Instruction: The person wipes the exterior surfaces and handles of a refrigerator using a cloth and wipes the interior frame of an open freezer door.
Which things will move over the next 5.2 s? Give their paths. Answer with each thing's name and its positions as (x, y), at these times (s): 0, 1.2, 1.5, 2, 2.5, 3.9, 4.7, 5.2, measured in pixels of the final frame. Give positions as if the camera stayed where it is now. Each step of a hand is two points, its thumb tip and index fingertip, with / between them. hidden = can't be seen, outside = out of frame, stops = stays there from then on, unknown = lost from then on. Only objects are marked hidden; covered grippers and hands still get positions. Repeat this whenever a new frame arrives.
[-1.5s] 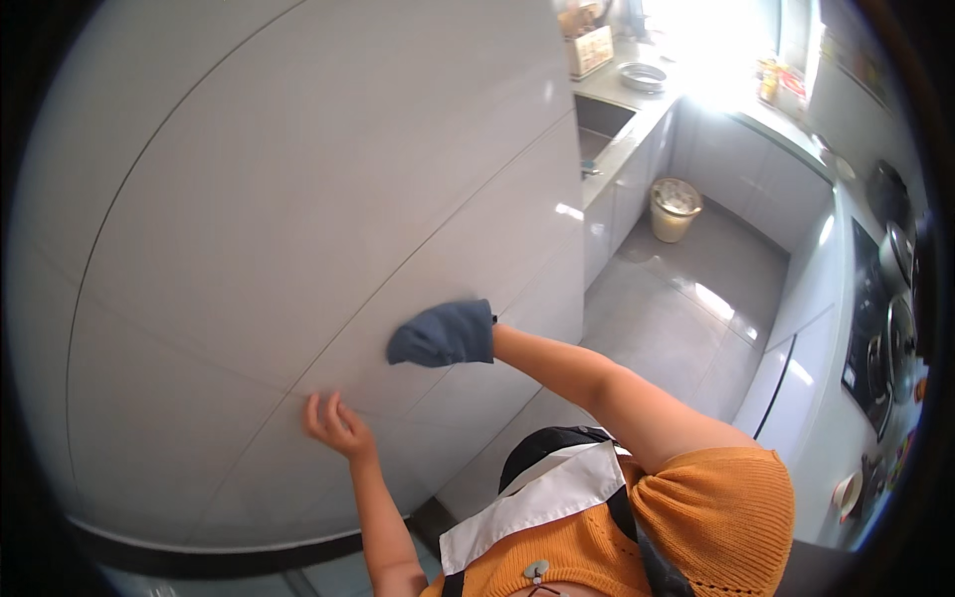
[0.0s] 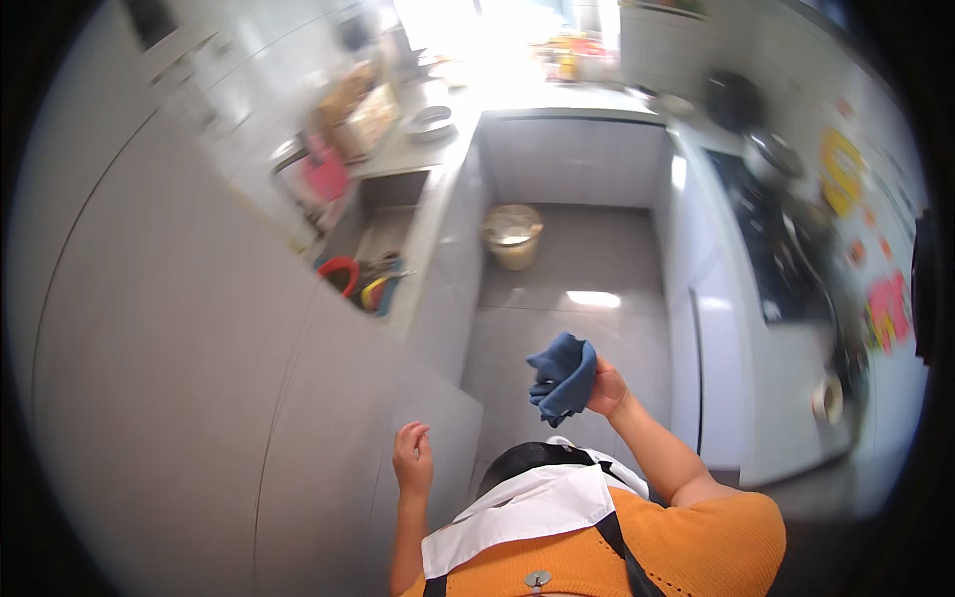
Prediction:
left hand: (421, 437)/(425, 428) (734, 498)/(743, 497) unknown

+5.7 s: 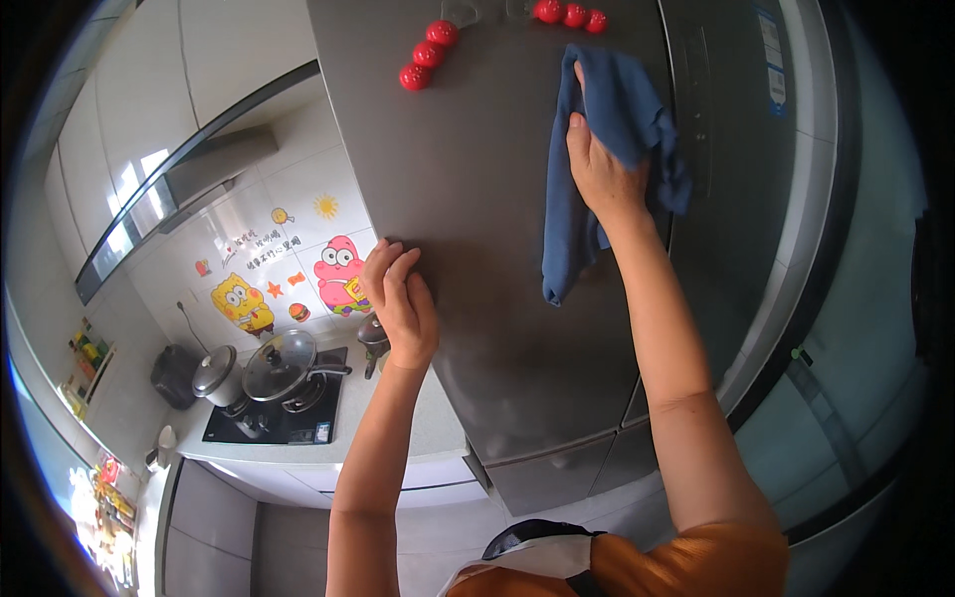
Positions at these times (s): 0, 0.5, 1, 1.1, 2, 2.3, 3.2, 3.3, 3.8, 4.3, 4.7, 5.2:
blue cleaning cloth: (612, 142) (634, 320) (642, 299) (615, 228) (554, 431) (590, 359) (576, 380) (539, 376) (609, 335) (657, 298) (730, 260) (720, 160)
left hand: (409, 275)/(412, 252) (410, 279)/(413, 259) (425, 268)/(420, 243) (416, 277)/(407, 249) (409, 422)/(401, 406) (412, 410)/(411, 395) (418, 402)/(416, 386) (420, 395)/(418, 378) (455, 410)/(460, 392) (557, 339)/(572, 315) (597, 279)/(611, 256) (633, 183)/(648, 161)
right hand: (566, 125)/(579, 83) (599, 320)/(603, 289) (618, 293)/(623, 259) (573, 224)/(576, 177) (545, 431)/(557, 409) (574, 381)/(574, 362) (553, 399)/(559, 389) (515, 384)/(519, 354) (579, 335)/(597, 310) (619, 296)/(629, 264) (714, 232)/(734, 210) (687, 143)/(694, 103)

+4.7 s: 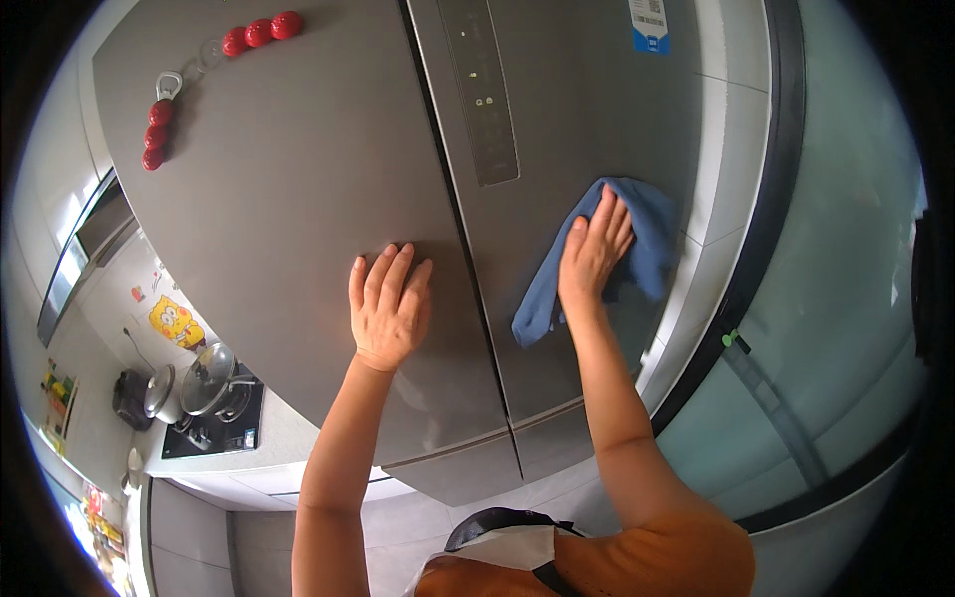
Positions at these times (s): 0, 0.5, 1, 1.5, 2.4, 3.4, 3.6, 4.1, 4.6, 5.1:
blue cleaning cloth: (604, 246) (574, 124) (557, 71) outside (653, 216) (665, 182) (659, 181) (652, 152) (631, 248) (601, 170)
left hand: (418, 286)/(425, 261) (422, 178)/(433, 149) (405, 62)/(413, 24) (394, 72)/(405, 30) (499, 301)/(517, 294) (478, 346)/(488, 339) (480, 347)/(489, 339) (480, 347)/(488, 343) (478, 349)/(491, 335) (483, 346)/(494, 330)
right hand: (579, 214)/(608, 183) (522, 111)/(529, 59) (511, 66)/(524, 7) outside (626, 206)/(642, 169) (666, 175)/(695, 151) (629, 179)/(638, 132) (628, 142)/(645, 96) (600, 258)/(617, 222) (567, 164)/(592, 120)

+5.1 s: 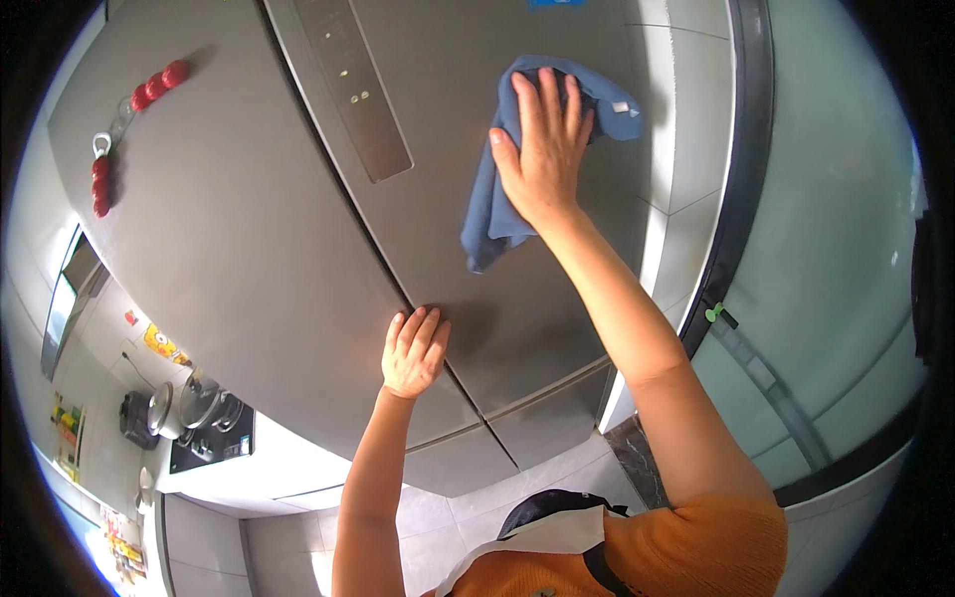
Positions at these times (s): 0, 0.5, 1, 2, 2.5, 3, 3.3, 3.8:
blue cleaning cloth: (530, 142) (462, 288) (506, 369) (586, 193) (593, 336) (612, 283) (533, 291) (610, 297)
left hand: (436, 338)/(444, 322) (394, 352)/(400, 336) (400, 351)/(407, 335) (429, 334)/(438, 319) (427, 332)/(434, 317) (435, 330)/(444, 314) (436, 330)/(446, 313) (441, 334)/(452, 322)
right hand: (492, 140)/(510, 90) (454, 311)/(422, 292) (508, 380)/(480, 376) (561, 201)/(575, 161) (603, 314)/(623, 300) (634, 259)/(644, 240) (509, 296)/(532, 263) (604, 292)/(620, 277)

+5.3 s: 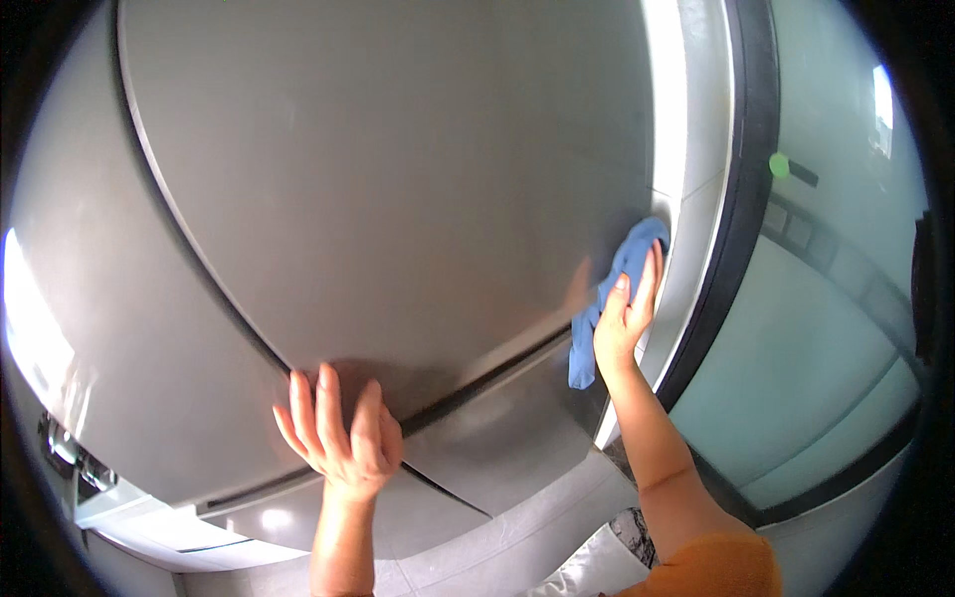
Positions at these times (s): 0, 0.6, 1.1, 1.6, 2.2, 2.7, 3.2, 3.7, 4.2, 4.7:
blue cleaning cloth: (619, 287) (601, 185) (299, 196) (519, 305) (569, 288) (229, 454) (324, 441) (352, 394) (383, 420) (381, 421)
left hand: (366, 404)/(365, 382) (365, 388)/(362, 366) (293, 434)/(292, 419) (291, 447)/(289, 433) (299, 450)/(292, 438) (197, 505)/(173, 493) (184, 495)/(170, 479) (169, 478)/(155, 465) (173, 481)/(154, 474) (173, 479)/(152, 472)
right hand: (621, 277)/(643, 247) (586, 168)/(589, 121) (272, 190)/(238, 132) (516, 302)/(503, 265) (556, 268)/(578, 227) (228, 477)/(191, 463) (323, 445)/(287, 446) (353, 398)/(304, 388) (376, 421)/(338, 425) (370, 428)/(334, 426)

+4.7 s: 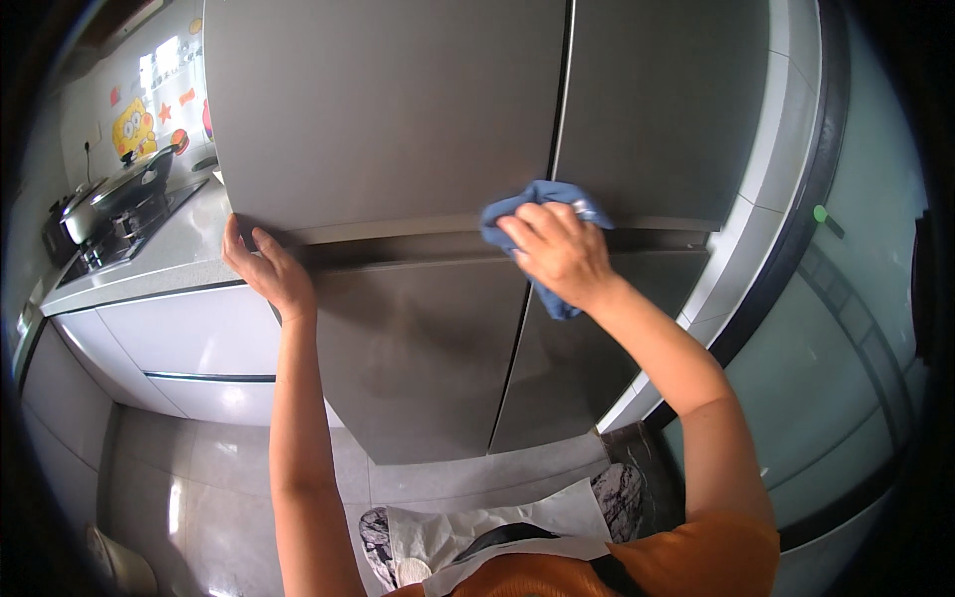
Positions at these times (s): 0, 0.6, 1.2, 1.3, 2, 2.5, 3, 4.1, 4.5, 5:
blue cleaning cloth: (546, 234) (515, 240) (565, 233) (536, 231) (548, 237) (406, 230) (578, 239) (313, 269) (413, 278) (363, 261)
left hand: (256, 229)/(232, 215) (253, 231)/(229, 216) (253, 235)/(230, 217) (250, 235)/(229, 219) (250, 235)/(229, 217) (250, 237)/(231, 217) (251, 234)/(234, 214) (242, 307)/(245, 290) (257, 284)/(261, 269) (286, 260)/(277, 258)
right hand: (523, 244)/(510, 220) (499, 241)/(486, 221) (540, 234)/(530, 203) (513, 233)/(501, 204) (526, 242)/(518, 196) (400, 239)/(360, 217) (565, 234)/(541, 215) (297, 272)/(268, 263) (399, 283)/(372, 277) (334, 249)/(323, 228)

